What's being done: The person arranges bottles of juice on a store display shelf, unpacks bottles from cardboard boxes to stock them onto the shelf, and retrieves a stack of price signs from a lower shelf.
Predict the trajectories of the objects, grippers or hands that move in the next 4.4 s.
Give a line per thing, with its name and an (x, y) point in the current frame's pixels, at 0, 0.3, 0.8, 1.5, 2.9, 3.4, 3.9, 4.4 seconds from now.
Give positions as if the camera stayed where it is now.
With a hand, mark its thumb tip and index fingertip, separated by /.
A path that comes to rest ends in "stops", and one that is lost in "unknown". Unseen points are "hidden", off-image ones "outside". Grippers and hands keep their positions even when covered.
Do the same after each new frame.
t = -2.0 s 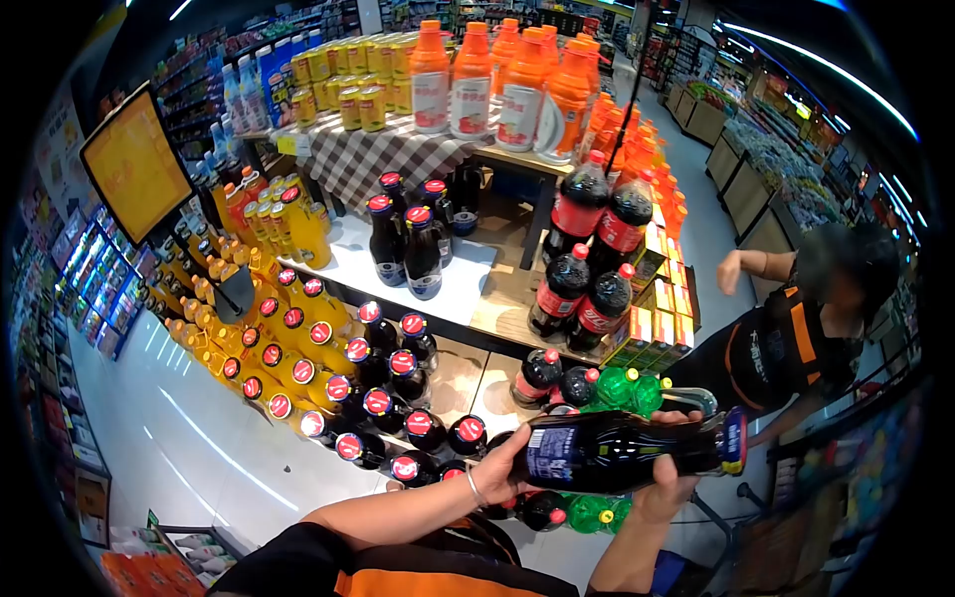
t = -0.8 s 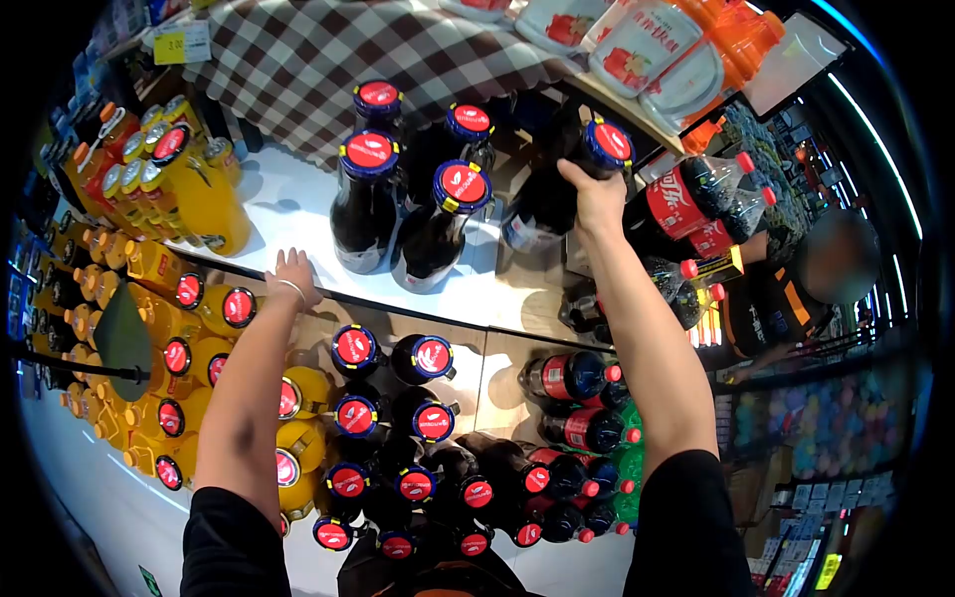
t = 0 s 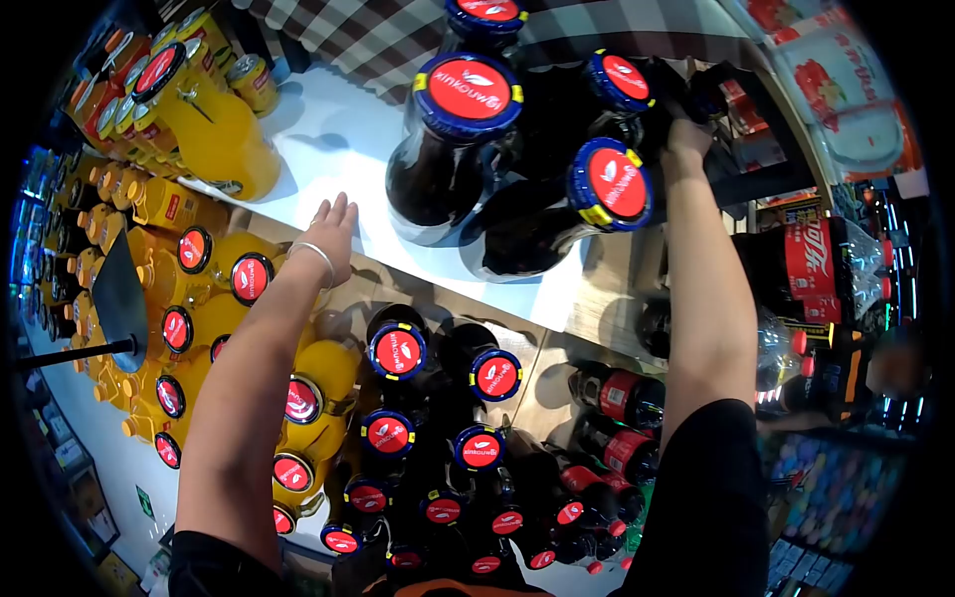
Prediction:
dark juice bottle with red and blue cap: (668, 107) (680, 104) (679, 96) (638, 125) stops
dark juice bottle with red and blue cap: hidden hidden hidden hidden (821, 500) (762, 351) (669, 202) (668, 194)
left hand: (333, 262)/(348, 205) (330, 259)/(347, 204) (329, 258)/(346, 204) (334, 267)/(349, 200) (345, 286)/(329, 248) (341, 261)/(339, 192) (331, 232)/(339, 190) (334, 224)/(339, 189)
right hand: (661, 94)/(687, 93) (668, 89)/(681, 84) (658, 71)/(668, 80) (812, 494)/(820, 487) (851, 532)/(852, 512) (819, 345)/(835, 304) (676, 179)/(705, 177) (686, 160)/(713, 180)

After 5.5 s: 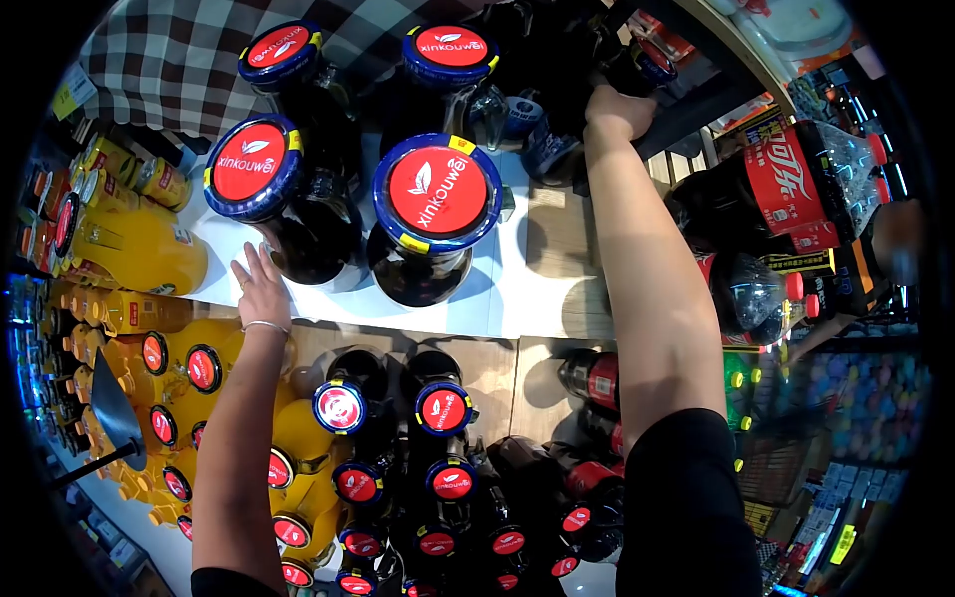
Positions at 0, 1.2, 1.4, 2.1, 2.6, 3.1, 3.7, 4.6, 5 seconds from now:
dark juice bottle with red and blue cap: (586, 116) (601, 84) stops
dark juice bottle with red and blue cap: hidden hidden (904, 315) (897, 371) (856, 512) (753, 420) (535, 112) (533, 75) (532, 76)
left hand: (263, 288)/(258, 247) (271, 327)/(260, 250) (259, 315)/(237, 262) outside/(299, 543) (266, 454)/(231, 398) (261, 314)/(253, 271) (268, 289)/(263, 247) stops
right hand: (590, 76)/(644, 97) (825, 443)/(823, 430) (846, 451)/(850, 436) (891, 349)/(895, 342) unknown

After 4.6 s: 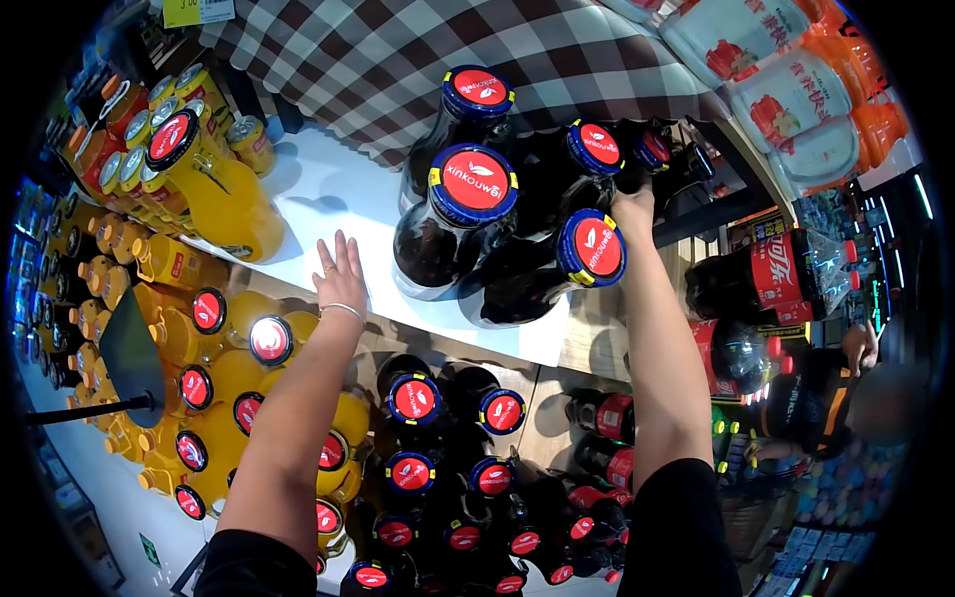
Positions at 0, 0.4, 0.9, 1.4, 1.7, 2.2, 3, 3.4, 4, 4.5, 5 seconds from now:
brown and white checkered cloth: (440, 52) (440, 52) (440, 52) (471, 15) outside outside (427, 40) (464, 65) (495, 84) (479, 42) hidden
left hand: (347, 281)/(349, 240) (346, 284)/(348, 236) (375, 96)/(347, 122) (355, 15)/(378, 25) unknown
right hand: (598, 179)/(622, 165) (599, 216)/(634, 204) (540, 352)/(570, 308) (538, 354)/(573, 308) (538, 355)/(575, 307) (536, 353)/(572, 309) (537, 350)/(572, 302) (536, 343)/(570, 303) (535, 322)/(574, 302) (536, 318)/(577, 303) unknown

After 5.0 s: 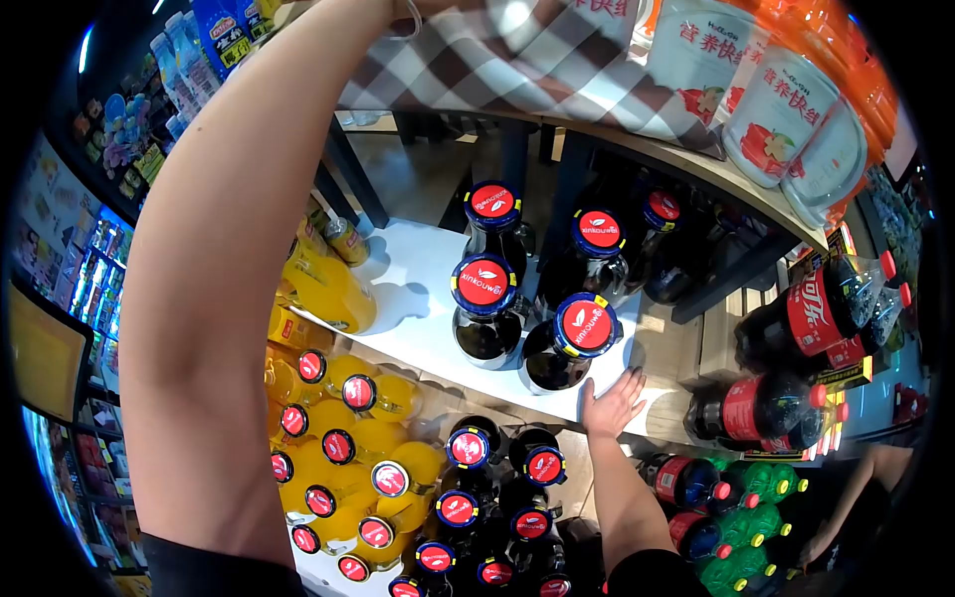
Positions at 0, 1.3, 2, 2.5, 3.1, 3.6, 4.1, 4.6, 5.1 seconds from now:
brown and white checkered cloth: hidden (434, 157) (501, 180) (505, 191) stops
dark juice bottle with red and blue cap: (495, 236) (495, 236) (497, 251) (497, 261) (501, 269) (498, 261) (473, 240) (477, 218) (484, 206)

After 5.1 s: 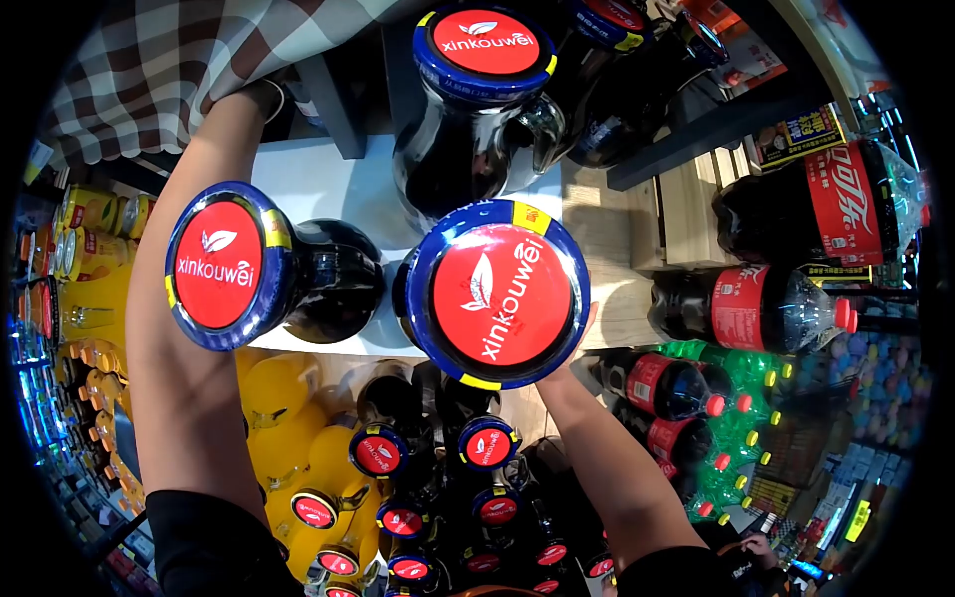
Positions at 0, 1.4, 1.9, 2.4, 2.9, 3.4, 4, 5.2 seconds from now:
dark juice bottle with red and blue cap: (298, 93) hidden hidden (363, 92) stops
dark juice bottle with red and blue cap: (298, 276) (298, 276) (254, 227) (233, 132) (248, 107) (255, 91) (268, 83) (240, 96)
left hand: (342, 35)/(331, 39) (199, 257)/(214, 169) (272, 217)/(242, 162) (236, 90)/(194, 77) (236, 49)/(193, 47) (251, 21)/(220, 6) (257, 22)/(226, 6) (216, 43)/(196, 37)

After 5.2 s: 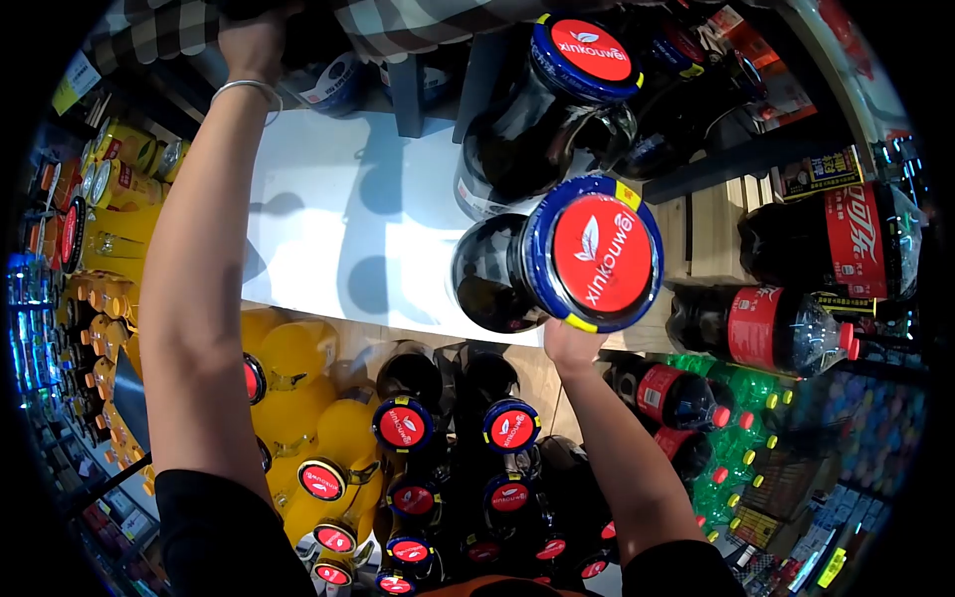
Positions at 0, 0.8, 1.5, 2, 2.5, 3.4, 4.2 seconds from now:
dark juice bottle with red and blue cap: (310, 57) (342, 80) (334, 70) stops
dark juice bottle with red and blue cap: hidden hidden hidden (879, 457) (872, 474) hidden (173, 354)
left hand: outside (361, 32)/(323, 4) outside unknown

